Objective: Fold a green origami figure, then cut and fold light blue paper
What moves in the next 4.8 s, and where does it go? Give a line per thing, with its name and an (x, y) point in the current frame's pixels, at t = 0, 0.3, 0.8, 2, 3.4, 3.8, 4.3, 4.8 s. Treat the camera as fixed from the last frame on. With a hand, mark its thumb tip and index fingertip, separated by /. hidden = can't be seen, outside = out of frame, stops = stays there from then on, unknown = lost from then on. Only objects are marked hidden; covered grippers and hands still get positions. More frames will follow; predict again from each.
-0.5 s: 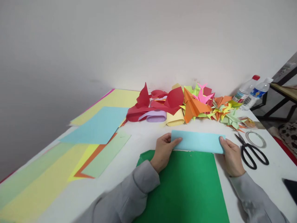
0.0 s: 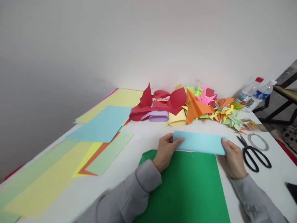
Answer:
folded light blue paper strip: (200, 142) (200, 142) (198, 142) (202, 143) (196, 147) stops
left hand: (185, 139)/(182, 137) (185, 138)/(182, 137) (185, 138)/(180, 138) (187, 140)/(181, 141) (190, 157)/(189, 146) stops
right hand: (223, 139)/(220, 147) (223, 139)/(220, 146) (224, 139)/(224, 150) (223, 139)/(222, 144) (213, 142)/(214, 149) (212, 144)/(215, 150) (212, 144)/(217, 151) (211, 143)/(215, 150)

